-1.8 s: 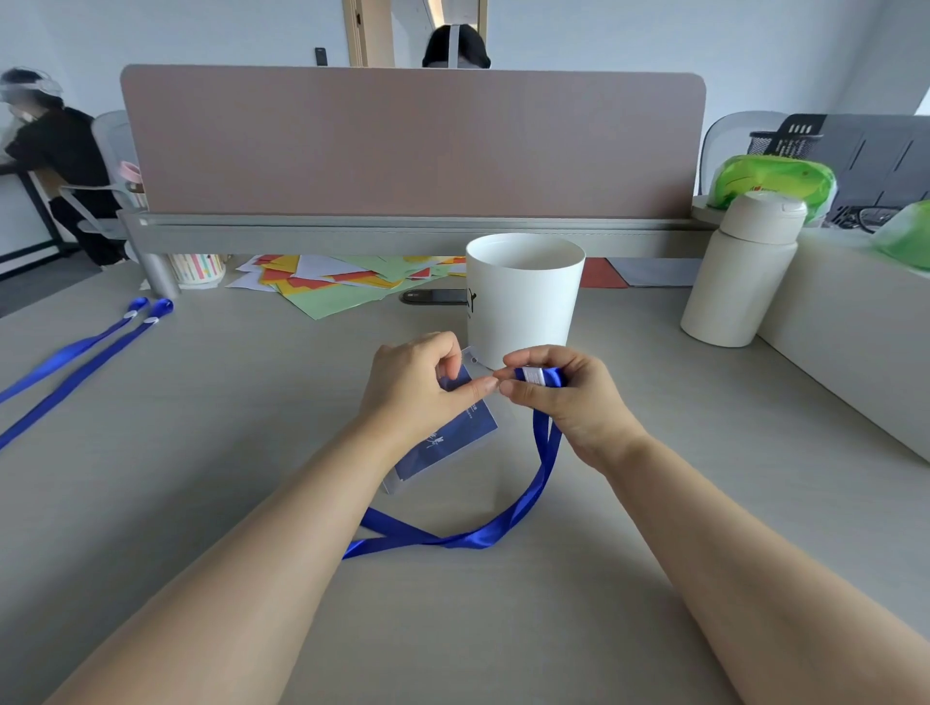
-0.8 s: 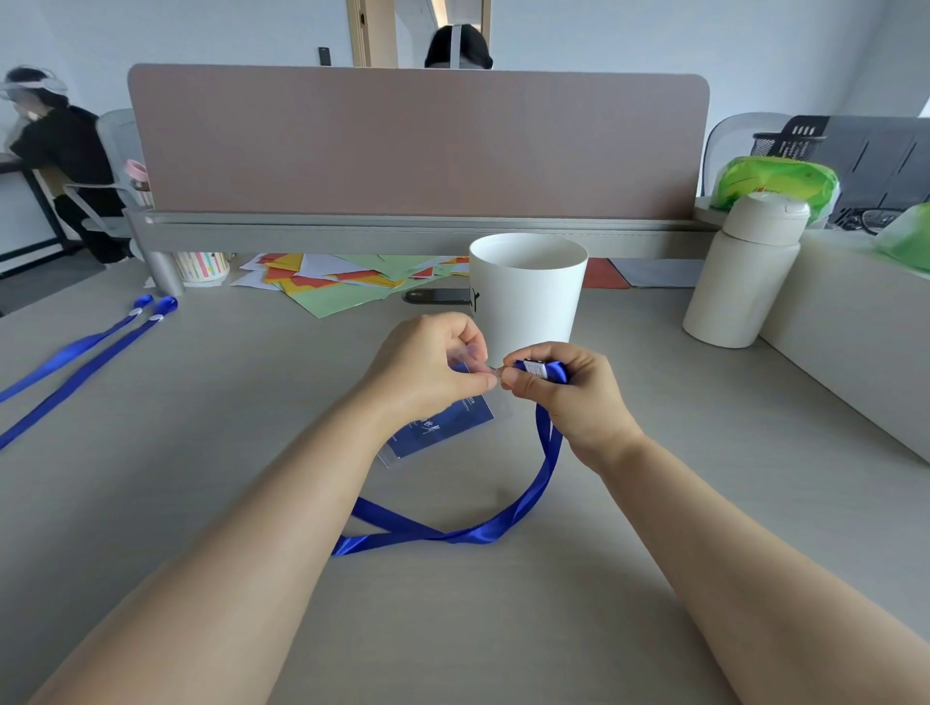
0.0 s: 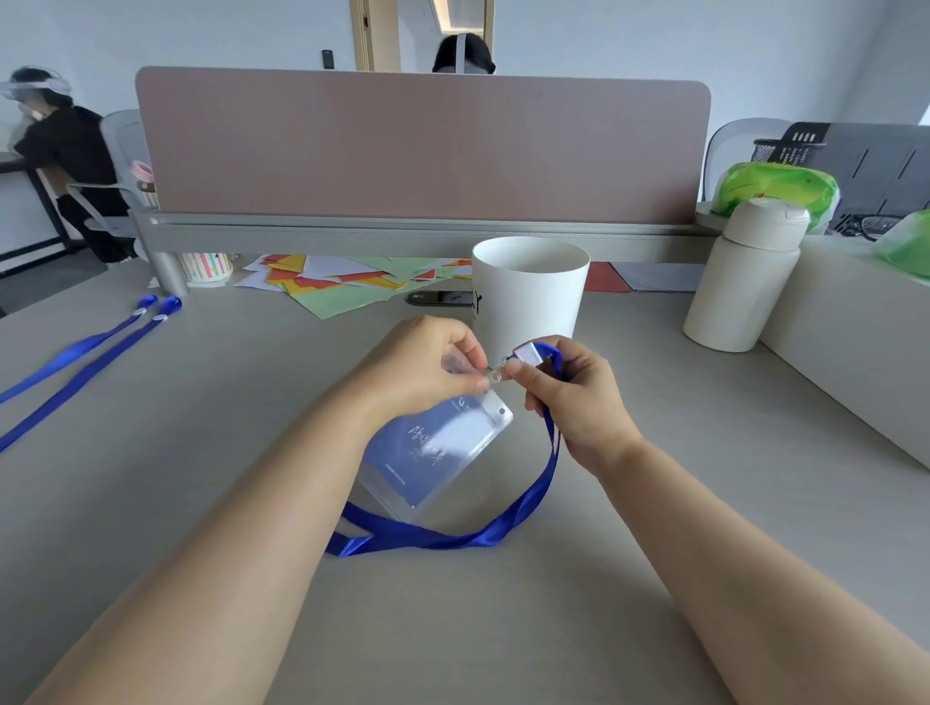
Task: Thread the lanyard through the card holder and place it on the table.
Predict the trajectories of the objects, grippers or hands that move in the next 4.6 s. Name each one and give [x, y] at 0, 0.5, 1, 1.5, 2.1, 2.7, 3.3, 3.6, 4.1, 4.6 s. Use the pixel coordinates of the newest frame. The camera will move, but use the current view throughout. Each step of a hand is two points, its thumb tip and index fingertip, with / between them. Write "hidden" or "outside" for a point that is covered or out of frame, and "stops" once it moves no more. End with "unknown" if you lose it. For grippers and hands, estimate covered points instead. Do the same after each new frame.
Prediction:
blue lanyard: [509, 519] [500, 528] [408, 538] [158, 598] outside outside [8, 334] [18, 325] outside [63, 331]
clear card holder with dark blue card: [433, 445] [345, 432] outside outside outside outside outside outside outside outside
left hand: [492, 381]/[485, 369] [432, 373]/[414, 385] [199, 390]/[182, 402] outside outside outside outside outside outside outside
right hand: [505, 364]/[514, 364] [461, 345]/[460, 368] [237, 363]/[243, 392] outside outside outside [122, 368]/[132, 390] [188, 391]/[204, 406] [269, 334]/[269, 367] [307, 353]/[314, 342]

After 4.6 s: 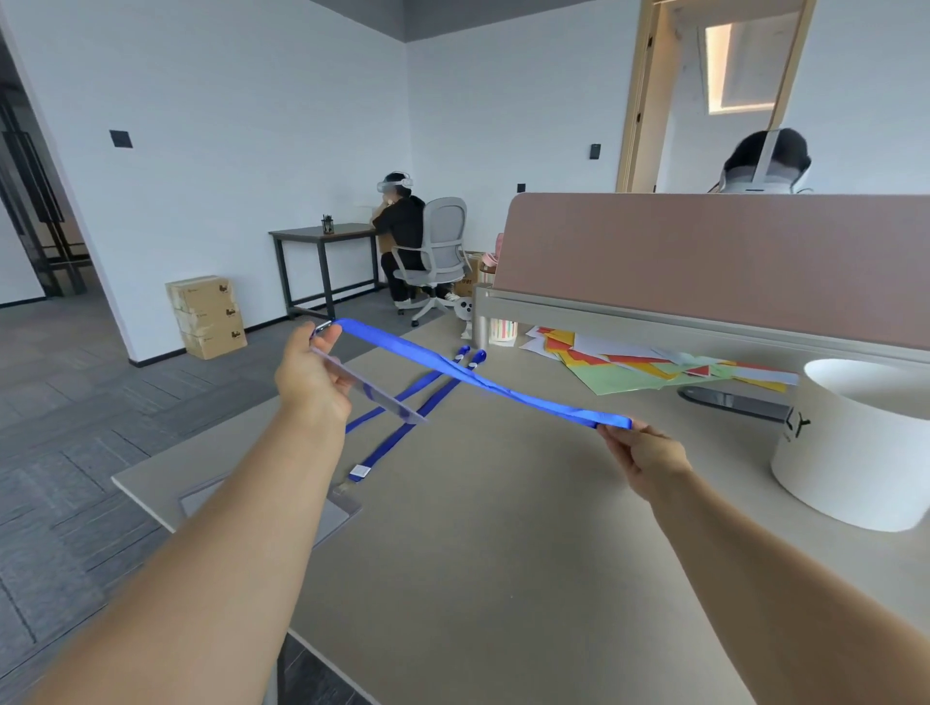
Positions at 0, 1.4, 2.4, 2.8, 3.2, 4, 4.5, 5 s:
blue lanyard: [477, 381] [438, 401] [430, 423] [450, 411] [452, 405] [463, 388] [463, 398] [469, 416]
clear card holder with dark blue card: [373, 390] [329, 510] [374, 556] stops
left hand: [316, 327]/[318, 341] [395, 420]/[384, 437] [426, 445]/[413, 426] [430, 450]/[442, 431] [439, 453]/[439, 432] [467, 427]/[464, 400] [471, 406]/[466, 415] [465, 396]/[469, 399]
right hand: [609, 430]/[619, 424] [454, 379]/[425, 394] [438, 405]/[422, 406] [467, 387]/[452, 390] [472, 366]/[457, 365] [476, 359]/[463, 354] [484, 364]/[477, 355] [502, 364]/[499, 341]

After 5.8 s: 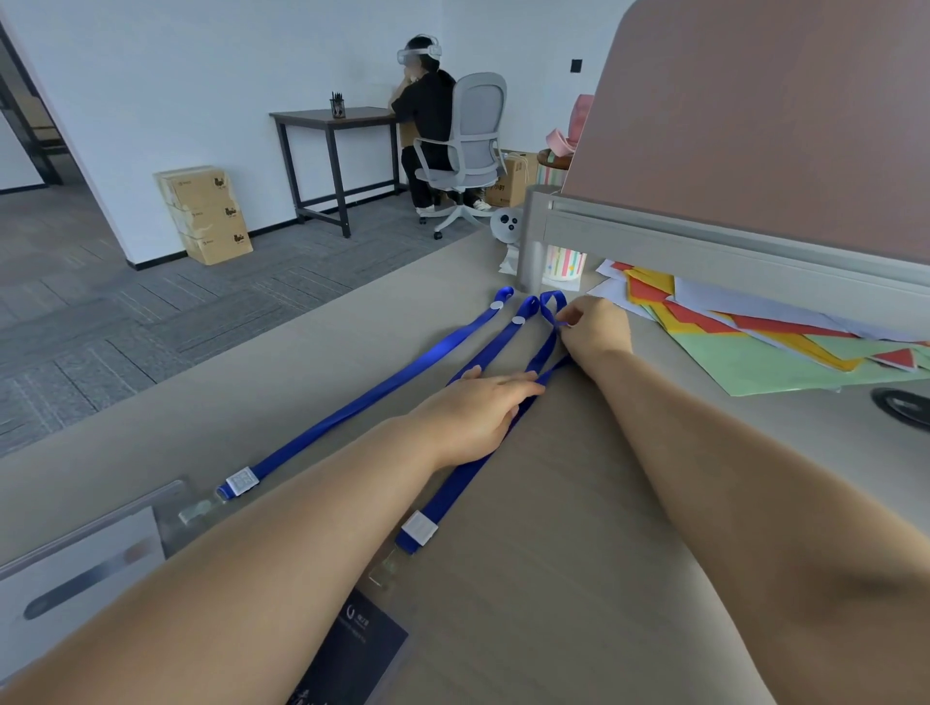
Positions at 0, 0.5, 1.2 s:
blue lanyard: [523, 406] [524, 400] [484, 438]
left hand: [510, 400]/[542, 383] [515, 392]/[535, 381] [451, 482]/[447, 467]
right hand: [578, 326]/[560, 324] [579, 314]/[556, 306] [514, 415]/[484, 406]

